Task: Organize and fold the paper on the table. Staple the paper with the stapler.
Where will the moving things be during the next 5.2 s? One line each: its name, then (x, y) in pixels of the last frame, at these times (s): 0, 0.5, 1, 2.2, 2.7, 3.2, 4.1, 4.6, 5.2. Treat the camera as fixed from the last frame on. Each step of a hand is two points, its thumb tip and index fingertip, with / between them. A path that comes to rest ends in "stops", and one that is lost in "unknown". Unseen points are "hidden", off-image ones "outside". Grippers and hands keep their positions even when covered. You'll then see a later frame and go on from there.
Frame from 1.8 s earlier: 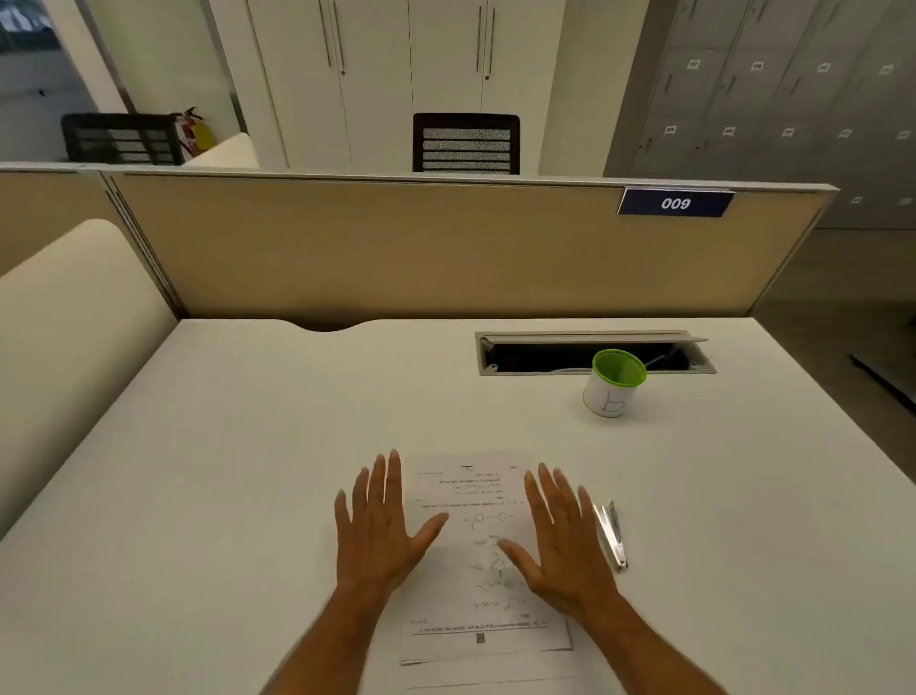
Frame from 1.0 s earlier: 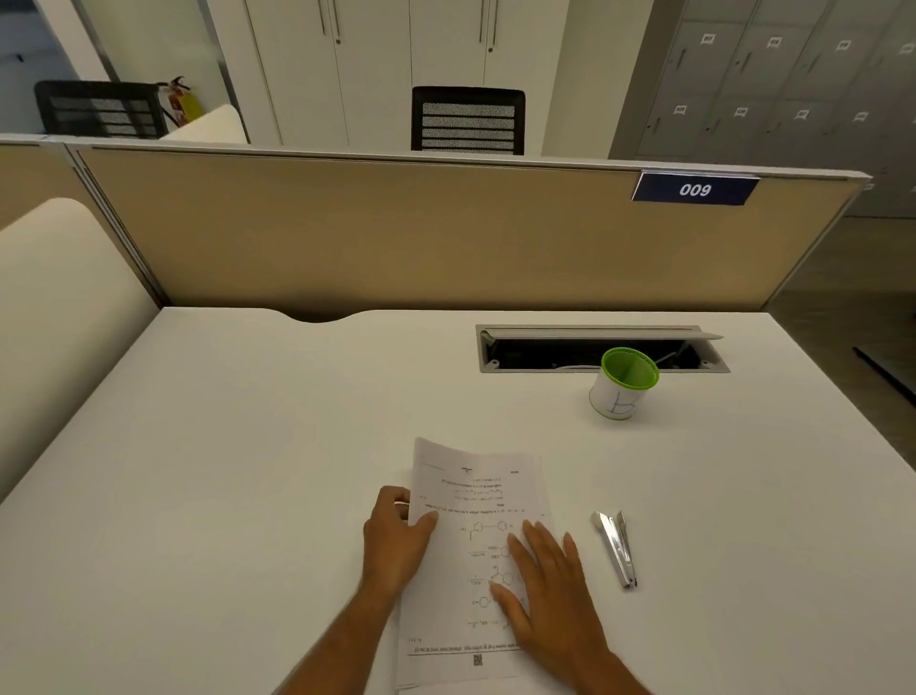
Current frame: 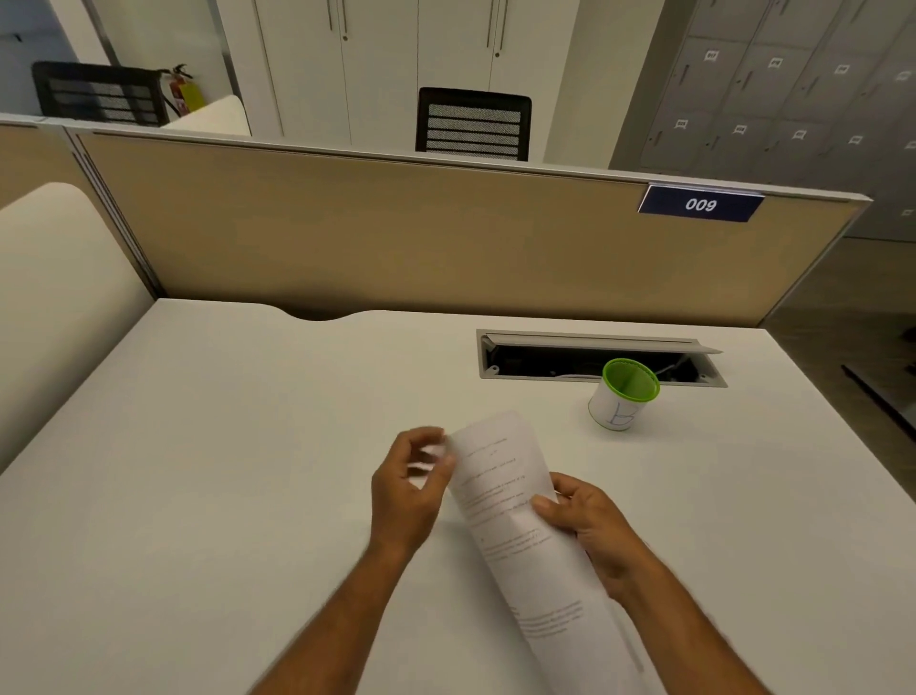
printed white paper sheets: (541, 566) (503, 528) (451, 587) (508, 625) (509, 634) stops
silver metal stapler: (614, 559) (612, 554) (610, 550) (513, 544) (500, 548) stops
left hand: (453, 454)/(444, 435) (449, 426)/(445, 431) (380, 509)/(375, 511) (456, 552)/(457, 495) (484, 576)/(464, 507) (484, 583)/(468, 501) stops
right hand: (530, 504)/(518, 486) (589, 452)/(571, 454) (585, 543)/(612, 527) (500, 548)/(515, 535) (502, 555)/(485, 525) (482, 546)/(476, 520) (486, 549)/(483, 531) (480, 549)/(475, 528) (482, 539)/(491, 541)

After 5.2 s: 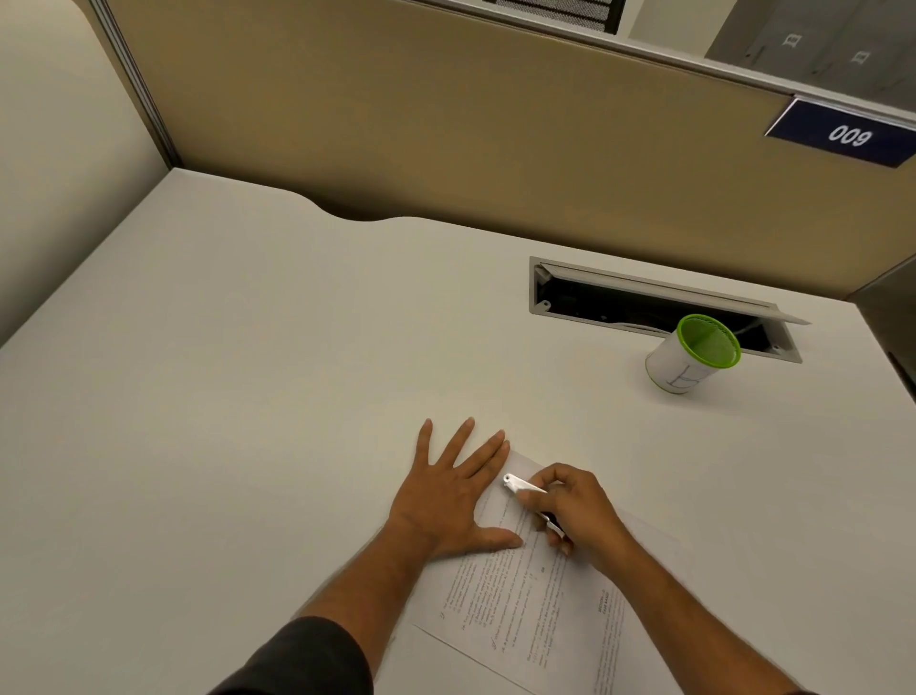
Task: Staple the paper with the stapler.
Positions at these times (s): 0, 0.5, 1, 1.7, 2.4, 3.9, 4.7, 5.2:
printed white paper sheets: (541, 590) (541, 590) (541, 590) (541, 590) (541, 590) (575, 501) (490, 468) (488, 468)
silver metal stapler: (535, 500) (526, 495) (528, 491) (534, 492) (527, 494) (540, 468) (595, 567) (581, 568)
left hand: (518, 534)/(504, 440) (519, 536)/(502, 439) (520, 535)/(503, 439) (520, 534)/(502, 438) (519, 537)/(503, 439) (505, 577)/(495, 517) (548, 578)/(548, 495) (552, 585)/(561, 495)
right hand: (520, 488)/(528, 491) (509, 499)/(521, 490) (513, 486)/(526, 485) (521, 477)/(524, 490) (512, 494)/(525, 494) (522, 464)/(542, 471) (573, 574)/(577, 563) (562, 570)/(567, 557)

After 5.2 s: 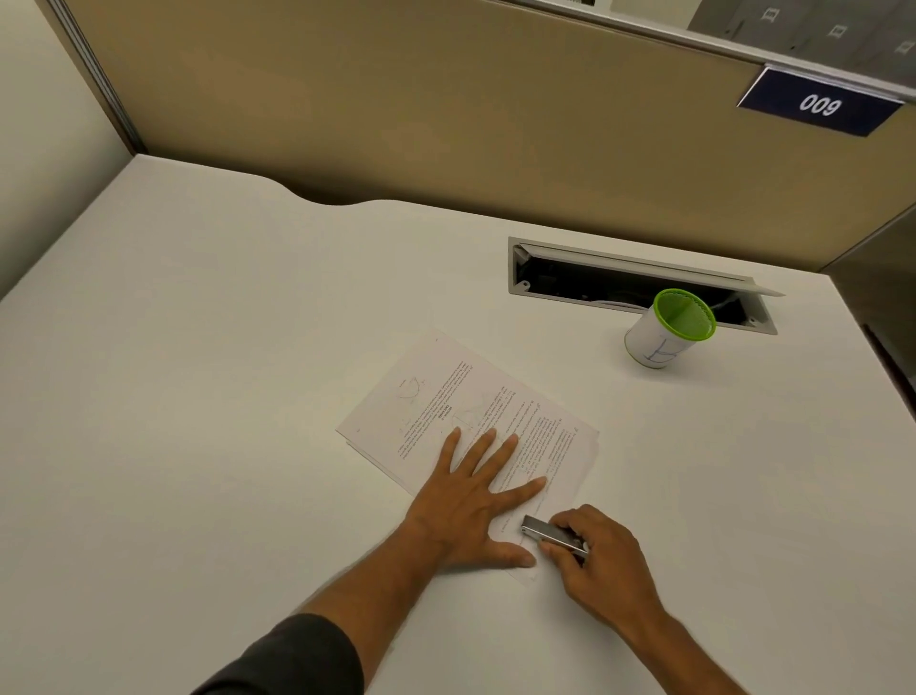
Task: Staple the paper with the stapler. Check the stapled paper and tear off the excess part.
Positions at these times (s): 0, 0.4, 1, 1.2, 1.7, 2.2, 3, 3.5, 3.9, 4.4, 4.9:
printed white paper sheets: (469, 446) (469, 446) (469, 446) (469, 446) (469, 446) (469, 446) (469, 446) (468, 444) (574, 446) (599, 439) (584, 458)
silver metal stapler: (555, 536) (549, 534) (552, 521) (551, 521) (557, 521) (577, 503) (643, 465) (649, 483) stops
left hand: (533, 557)/(541, 470) (532, 556)/(544, 472) (534, 555)/(542, 469) (533, 556)/(540, 467) (532, 555)/(539, 466) (531, 556)/(533, 459) (510, 565)/(509, 480) (492, 498)/(521, 467) (562, 408)/(565, 410) (629, 368)/(641, 352) (636, 375)/(661, 365)
right hand: (543, 542)/(548, 530) (541, 548)/(542, 532) (540, 537)/(552, 529) (541, 534)/(558, 528) (541, 518)/(554, 517) (570, 492)/(564, 499) (641, 479)/(647, 461) (562, 506)/(566, 449) (624, 413)/(645, 361) (654, 383)/(665, 354) (665, 369)/(690, 360)

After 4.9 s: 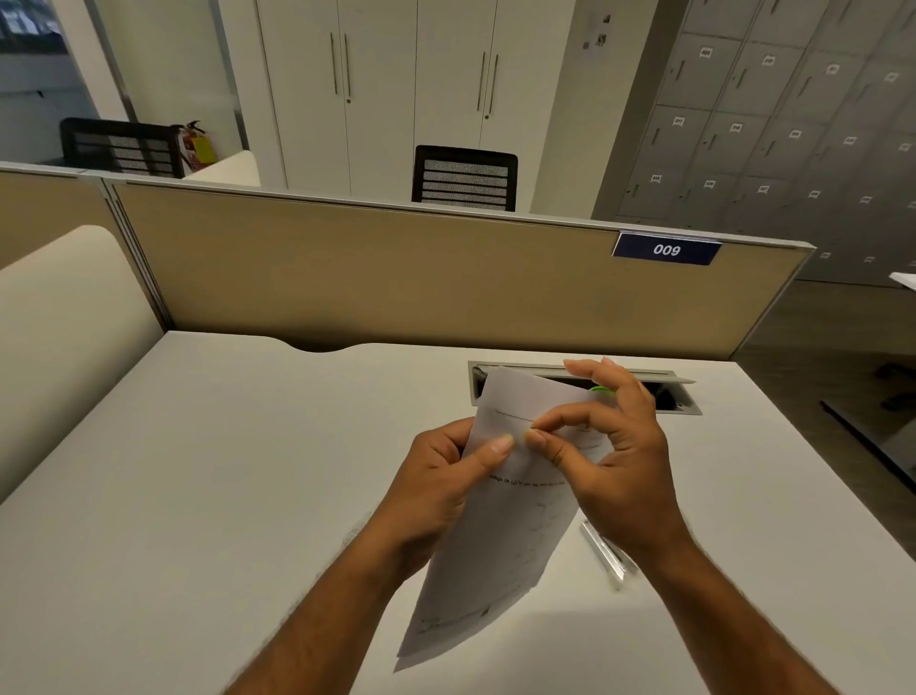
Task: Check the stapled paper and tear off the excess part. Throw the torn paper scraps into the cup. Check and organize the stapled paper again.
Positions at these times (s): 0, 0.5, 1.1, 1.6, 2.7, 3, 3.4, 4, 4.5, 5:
printed white paper sheets: (508, 509) (499, 525) (500, 469) (465, 465) (458, 434) (451, 448) (467, 494) (463, 499) (472, 459) (475, 485)
left hand: (506, 433)/(527, 428) (512, 426)/(531, 431) (471, 402)/(485, 419) (426, 394)/(437, 399) (423, 371)/(434, 370) (386, 381)/(396, 379) (406, 409)/(339, 363) (433, 437)/(424, 453) (419, 453)/(414, 442) (420, 461)/(403, 439)
right hand: (528, 429)/(536, 420) (530, 431)/(539, 430) (553, 419)/(557, 419) (622, 399)/(622, 399) (542, 420)/(540, 383) (508, 452)/(499, 423) (516, 465)/(521, 459) (564, 430)/(538, 420) (525, 474)/(527, 459) (508, 491)/(530, 462)

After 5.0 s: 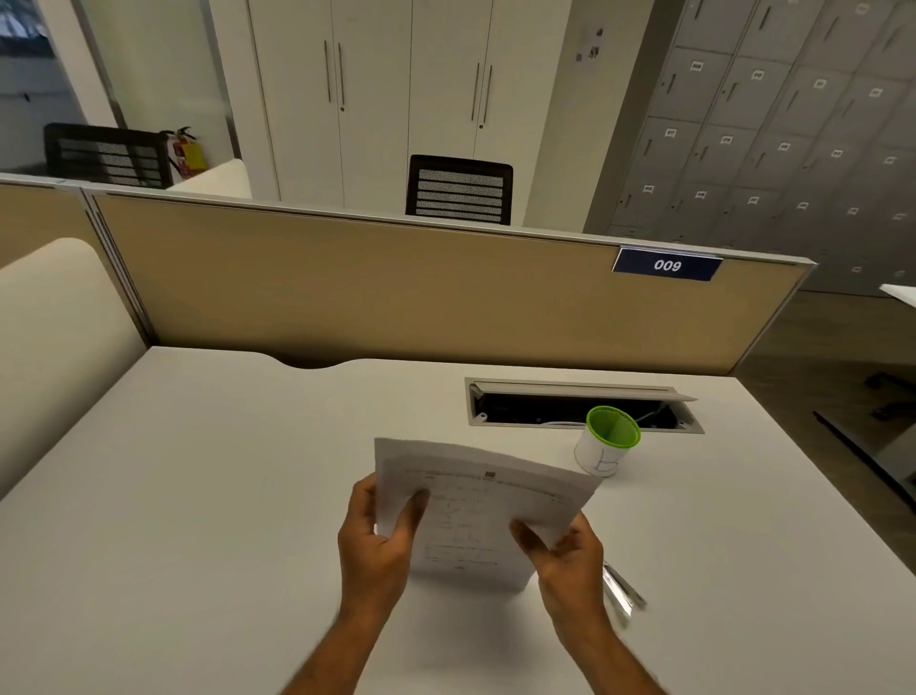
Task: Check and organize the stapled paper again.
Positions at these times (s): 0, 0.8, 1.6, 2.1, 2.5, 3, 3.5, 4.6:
printed white paper sheets: (475, 519) (492, 541) (494, 548) (496, 551) (498, 551) (498, 561) (486, 546) (493, 608)
silver metal stapler: (620, 592) (620, 592) (620, 592) (620, 592) (620, 592) (620, 592) (620, 592) (561, 444)
left hand: (417, 498)/(399, 473) (438, 493)/(445, 489) (452, 499)/(462, 483) (457, 497)/(463, 498) (458, 475)/(472, 485) (463, 465)/(478, 478) (436, 451)/(452, 467) (491, 485)/(504, 496)
right hand: (512, 528)/(534, 496) (455, 454)/(468, 415) (472, 448)/(470, 439) (477, 448)/(476, 433) (479, 445)/(475, 430) (480, 453)/(483, 433) (592, 569)/(616, 552) (550, 451)/(553, 414)

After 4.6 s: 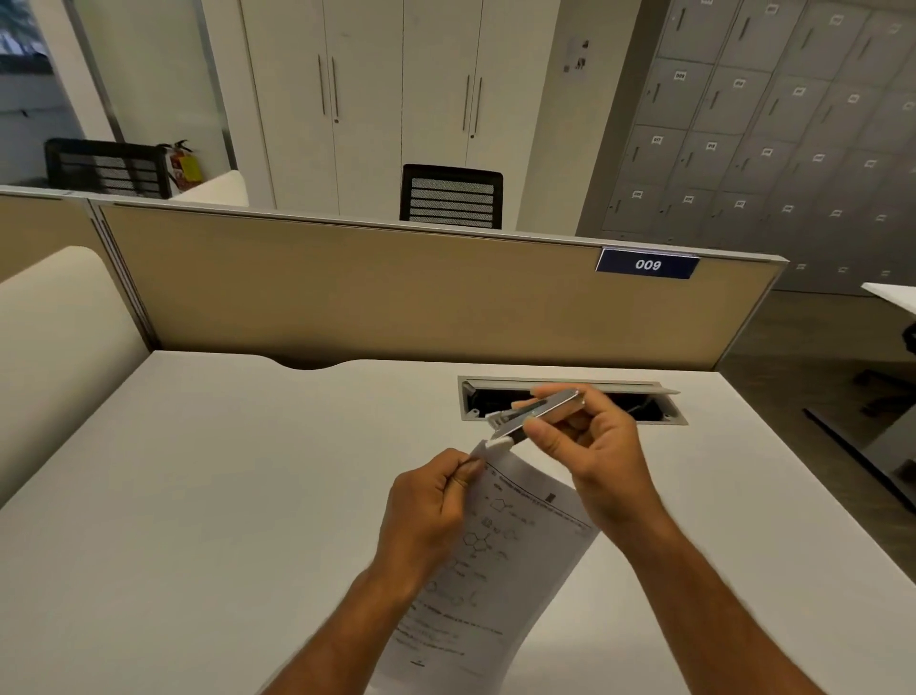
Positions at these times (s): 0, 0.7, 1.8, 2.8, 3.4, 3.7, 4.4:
printed white paper sheets: (479, 570) (482, 582) (493, 576) (488, 568) (482, 538) (484, 538) (478, 559)
silver metal stapler: (535, 416) (525, 440) (558, 422) (621, 573) (635, 593) stops
left hand: (477, 461)/(489, 471) (484, 471)/(491, 485) (485, 472)/(496, 480) (456, 469)/(466, 482) (406, 467)/(414, 470) (430, 537)/(410, 503) (433, 525)/(413, 490)
right hand: (527, 425)/(531, 393) (518, 447)/(520, 417) (552, 436)/(559, 399) (608, 575)/(618, 578) (534, 535)/(529, 522) (530, 540)/(530, 529) (521, 553)/(520, 530)

